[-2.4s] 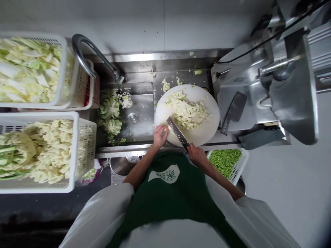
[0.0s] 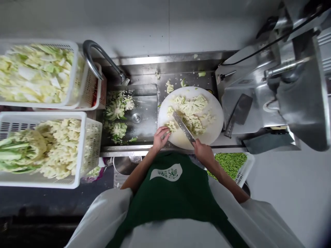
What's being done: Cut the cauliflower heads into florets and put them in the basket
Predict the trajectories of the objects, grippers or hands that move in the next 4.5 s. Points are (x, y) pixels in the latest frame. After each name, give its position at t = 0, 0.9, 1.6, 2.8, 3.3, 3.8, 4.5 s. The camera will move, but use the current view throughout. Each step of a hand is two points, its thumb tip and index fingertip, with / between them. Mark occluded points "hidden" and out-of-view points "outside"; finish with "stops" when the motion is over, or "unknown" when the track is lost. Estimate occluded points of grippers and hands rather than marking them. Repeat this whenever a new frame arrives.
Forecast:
steel cleaver with black handle: (184, 127) (178, 131) (192, 133) (186, 131) (194, 127) (181, 146) (179, 142)
small cauliflower piece: (171, 127) (170, 126) (176, 128) (179, 131) (181, 129) hidden hidden
small cauliflower piece: hidden hidden hidden hidden hidden (182, 101) (163, 99)
left hand: (170, 133)/(170, 131) (171, 131)/(172, 131) (175, 127)/(176, 124) (181, 135)/(181, 134) (183, 129)/(181, 126) (182, 110)/(182, 106) (165, 102)/(162, 94)
right hand: (193, 144)/(195, 145) (188, 145)/(190, 146) (200, 150)/(201, 153) (193, 150)/(194, 151) (200, 145)/(201, 148) (197, 158)/(197, 159) (194, 155)/(194, 155)

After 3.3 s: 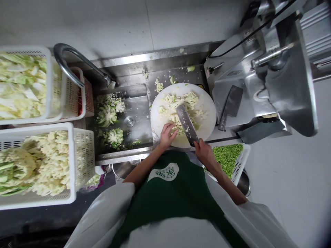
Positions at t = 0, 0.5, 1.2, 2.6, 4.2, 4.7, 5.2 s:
steel cleaver with black handle: (187, 125) (177, 146) (175, 141) (179, 132) (195, 138) (139, 140) (69, 144)
heap of cut cauliflower florets: (182, 119) (182, 119) (182, 119) (182, 119) (189, 121) (76, 129) (53, 158)
small cauliflower piece: hidden (172, 99) (152, 99) (163, 122) hidden hidden hidden
left hand: (176, 128)/(174, 125) (174, 108)/(174, 104) (155, 103)/(150, 95) (170, 131)/(163, 119) (194, 139)/(192, 125) (93, 140)/(72, 132) (11, 172)/(22, 168)
right hand: (195, 143)/(196, 145) (193, 156)/(193, 157) (191, 153)/(191, 153) (191, 147)/(192, 149) (185, 149)/(183, 150) unknown

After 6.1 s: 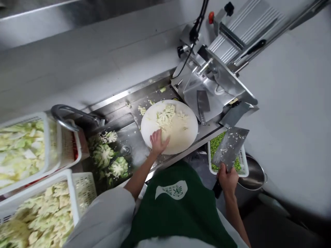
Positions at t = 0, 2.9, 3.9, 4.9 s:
steel cleaver with black handle: (230, 149) (101, 174) stops
whole cauliflower head with green stalks: (13, 236) hidden outside outside
right hand: (221, 161)/(222, 170) (59, 227)/(50, 215) outside (49, 212)/(37, 208)

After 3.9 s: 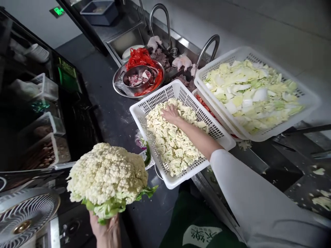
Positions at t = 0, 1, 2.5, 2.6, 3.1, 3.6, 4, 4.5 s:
whole cauliflower head with green stalks: (109, 179) (166, 130) (214, 177) stops
left hand: (90, 194)/(97, 182) (166, 130)/(161, 122) outside outside outside outside outside outside
right hand: (162, 113)/(162, 108) (199, 145)/(200, 132) outside outside outside outside outside outside

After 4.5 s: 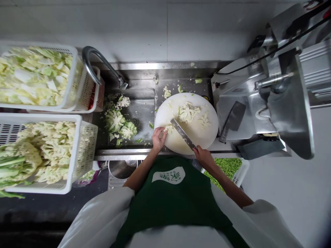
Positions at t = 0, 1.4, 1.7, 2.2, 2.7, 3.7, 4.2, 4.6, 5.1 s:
steel cleaver with black handle: (184, 135) (194, 140) (191, 140) (186, 133) (211, 140) (207, 140) (204, 143) (208, 137) (203, 127)
cauliflower chunk: (168, 130) (175, 129) (176, 131) (176, 132) hidden hidden hidden hidden hidden
left hand: (167, 131)/(166, 130) (175, 129)/(175, 126) (176, 132)/(176, 130) (177, 133)/(176, 131) (189, 114)/(190, 107) (193, 133)/(194, 135) (193, 133)/(194, 135) (182, 114)/(183, 115) (185, 118)/(184, 115)
right hand: (193, 149)/(195, 152) (201, 156)/(201, 157) (199, 155)/(200, 158) (194, 149)/(195, 151) (212, 158)/(211, 160) (209, 158)/(208, 161) (206, 160)/(206, 162) (209, 154)/(209, 157) (204, 143)/(204, 145)

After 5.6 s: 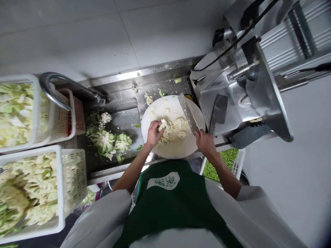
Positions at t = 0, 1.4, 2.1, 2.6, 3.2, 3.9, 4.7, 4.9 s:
steel cleaver with black handle: (189, 115) (152, 110) (143, 116) (154, 105) (154, 108) (160, 109) (166, 112) (157, 107)
branching cauliflower chunk: (163, 125) (154, 131) (150, 135) (147, 134) (155, 132) (158, 127) (156, 124) (156, 124)
left hand: (164, 128)/(162, 125) (156, 133)/(153, 130) (153, 134)/(154, 134) (150, 133)/(151, 133) (159, 131)/(157, 129) (162, 128)/(163, 126) (158, 128)/(158, 123) (158, 127)/(159, 125)
right hand: (196, 133)/(198, 135) (165, 129)/(167, 131) (155, 131)/(157, 132) (163, 126)/(165, 127) (161, 124)/(163, 126) (169, 128)/(170, 130) (172, 126)/(173, 128) (167, 126)/(170, 127)

